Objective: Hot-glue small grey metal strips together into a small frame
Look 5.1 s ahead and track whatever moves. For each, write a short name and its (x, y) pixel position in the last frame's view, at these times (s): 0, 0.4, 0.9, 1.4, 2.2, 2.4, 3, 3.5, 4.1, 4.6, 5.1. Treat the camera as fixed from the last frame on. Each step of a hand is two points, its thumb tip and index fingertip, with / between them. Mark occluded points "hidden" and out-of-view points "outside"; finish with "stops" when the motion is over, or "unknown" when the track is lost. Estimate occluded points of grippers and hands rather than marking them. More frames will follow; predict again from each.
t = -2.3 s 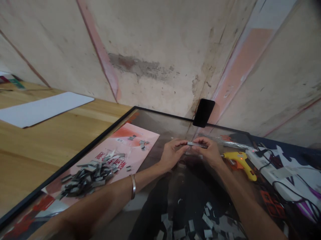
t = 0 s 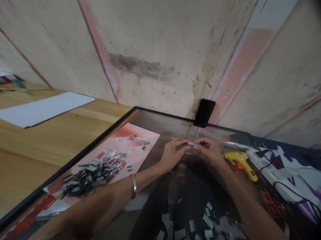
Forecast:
left hand: (190, 147)/(190, 141) (190, 150)/(189, 139) (190, 149)/(189, 140) (189, 150)/(189, 139) (177, 135)/(181, 136) (173, 135)/(175, 135) (176, 156)/(175, 153) (184, 160)/(183, 148) (182, 159)/(182, 149) stops
right hand: (195, 147)/(195, 144) (195, 147)/(195, 143) (194, 148)/(195, 142) (203, 139)/(197, 141) (239, 146)/(232, 144) (236, 160)/(231, 159) (215, 169)/(211, 166) (212, 166)/(208, 159) (214, 153)/(215, 149) stops

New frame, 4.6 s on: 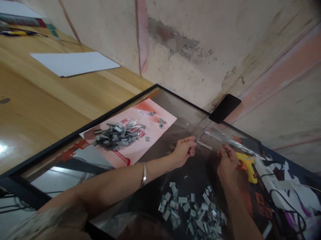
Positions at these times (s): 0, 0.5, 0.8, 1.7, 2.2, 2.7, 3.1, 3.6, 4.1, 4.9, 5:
left hand: (198, 145)/(197, 139) (198, 146)/(198, 139) (198, 144)/(198, 136) (195, 138)/(194, 134) (200, 137)/(198, 129) (202, 142)/(200, 133) (196, 138)/(196, 133) stops
right hand: (223, 149)/(224, 146) (223, 149)/(224, 146) (223, 149)/(224, 146) (226, 149)/(227, 145) (236, 139)/(236, 134) unknown

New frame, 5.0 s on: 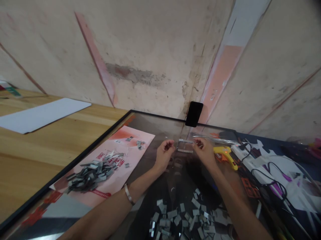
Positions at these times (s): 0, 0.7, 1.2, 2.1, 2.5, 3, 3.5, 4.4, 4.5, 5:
U-shaped grey metal strip frame: (185, 146) (185, 146) (185, 146) (184, 145) (183, 150) (182, 159) (182, 158) (182, 157) (181, 157) (182, 160)
left hand: (174, 147)/(174, 142) (174, 147)/(174, 143) (174, 148)/(174, 143) (175, 144)/(175, 139) (173, 144)/(173, 139) (172, 145)/(174, 141) (176, 156)/(178, 154) (174, 165)/(177, 166) (173, 166)/(177, 166) (168, 162)/(173, 162)
right hand: (195, 144)/(194, 139) (195, 145)/(194, 140) (200, 145)/(199, 141) (184, 144)/(184, 141) (183, 154)/(183, 152) (181, 169)/(180, 167) (181, 170)/(180, 167) (179, 169)/(178, 168) (180, 169)/(178, 167) (199, 163)/(197, 167)

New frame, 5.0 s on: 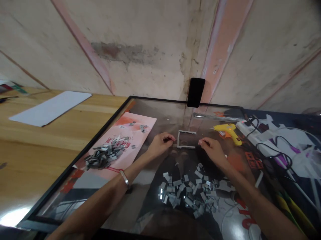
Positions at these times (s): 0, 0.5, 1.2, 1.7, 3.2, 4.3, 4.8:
right hand: (201, 141)/(200, 145) (203, 142)/(201, 145) (204, 143)/(201, 140) (207, 146)/(201, 141) (203, 140)/(200, 140) (200, 141)/(198, 141) (198, 143)/(196, 143)

